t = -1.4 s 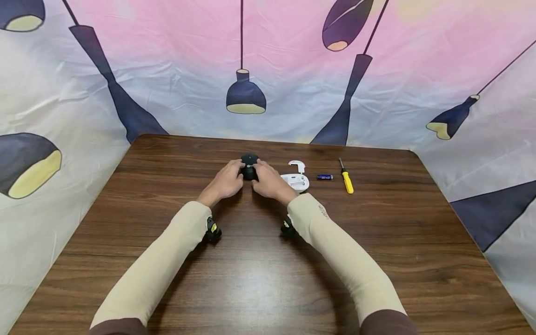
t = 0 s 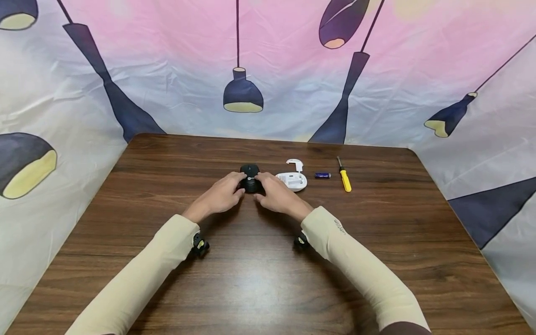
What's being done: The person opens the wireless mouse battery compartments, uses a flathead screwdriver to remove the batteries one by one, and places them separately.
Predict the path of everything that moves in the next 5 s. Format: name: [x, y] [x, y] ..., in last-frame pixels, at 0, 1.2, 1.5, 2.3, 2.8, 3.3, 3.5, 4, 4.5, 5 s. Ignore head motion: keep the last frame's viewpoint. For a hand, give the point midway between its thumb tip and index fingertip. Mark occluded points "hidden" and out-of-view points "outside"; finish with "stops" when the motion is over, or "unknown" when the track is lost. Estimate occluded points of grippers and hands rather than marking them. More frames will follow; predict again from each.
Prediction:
black wireless mouse: [250, 179] [266, 204] [270, 208] [273, 212] [278, 213] [279, 205] stops
left hand: [238, 182] [252, 208] [257, 211] [264, 214] [269, 215] [269, 207] [269, 202] [270, 197] [269, 194] [270, 187]
right hand: [248, 185] [264, 208] [267, 213] [271, 216] [275, 215] [276, 207] [275, 204] [278, 194] stops

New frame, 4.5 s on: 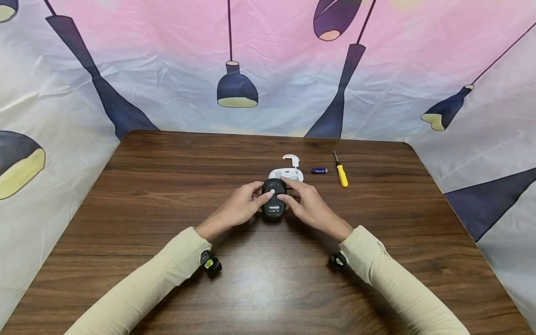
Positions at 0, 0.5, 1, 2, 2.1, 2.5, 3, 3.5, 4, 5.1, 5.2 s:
black battery cover: hidden hidden hidden [280, 189] [279, 189] [281, 186] [280, 184] [291, 175] [311, 191] stops
left hand: [265, 190] [266, 184] [267, 184] [269, 199] [269, 199] [269, 200] [268, 201] [269, 204] [265, 203] [263, 198] [263, 198]
right hand: [273, 188] [270, 189] [270, 190] [273, 189] [274, 188] [274, 187] [276, 185] [288, 175] [307, 189] stops

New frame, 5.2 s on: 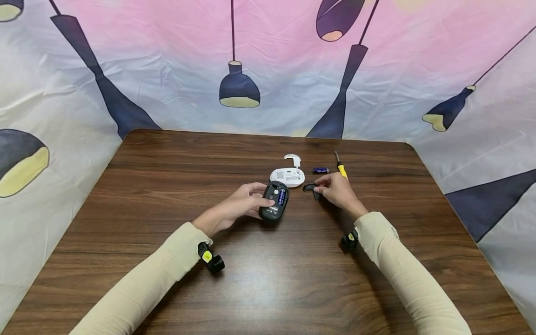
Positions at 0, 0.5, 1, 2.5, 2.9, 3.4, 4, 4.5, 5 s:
black wireless mouse: [274, 201] [275, 197] [271, 195] [268, 189] [267, 188] stops
yellow-handled screwdriver: [342, 169] [342, 169] [342, 170] [334, 165] [325, 169] [315, 174] [306, 180] [302, 184] [300, 184]
blue AA battery: [281, 197] [282, 195] [279, 193] [276, 192] [272, 192] [272, 193] stops
left hand: [265, 197] [266, 195] [265, 195] [260, 190] [257, 188] [257, 189] [258, 190] [259, 193] [255, 190]
right hand: [309, 186] [323, 175] [339, 176] [341, 171] [332, 167] [321, 167] [312, 172] [303, 178] [303, 180]

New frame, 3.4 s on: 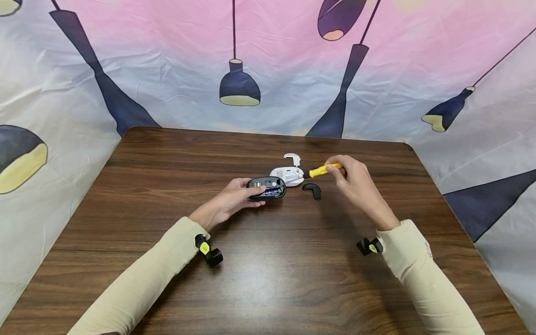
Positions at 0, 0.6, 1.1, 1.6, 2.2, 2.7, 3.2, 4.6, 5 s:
yellow-handled screwdriver: [315, 173] [307, 179] [302, 183] [300, 183] [307, 184] [308, 189] [308, 191] [318, 182] [329, 173]
right hand: [321, 166] [312, 171] [303, 177] [303, 179] [313, 181] [314, 186] [312, 191] [322, 187] [334, 184]

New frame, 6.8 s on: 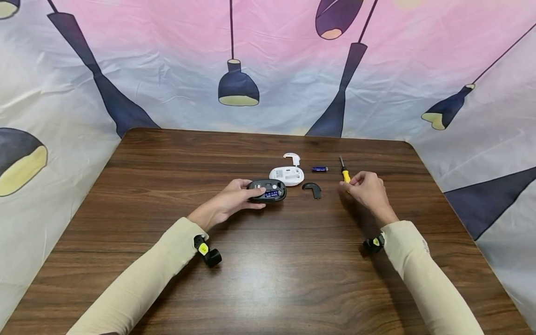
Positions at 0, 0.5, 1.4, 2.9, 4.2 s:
blue AA battery: [271, 194] [274, 194] [274, 198] [275, 196] [282, 194]
right hand: [340, 185] [303, 191] [274, 197] [276, 196] [283, 191]

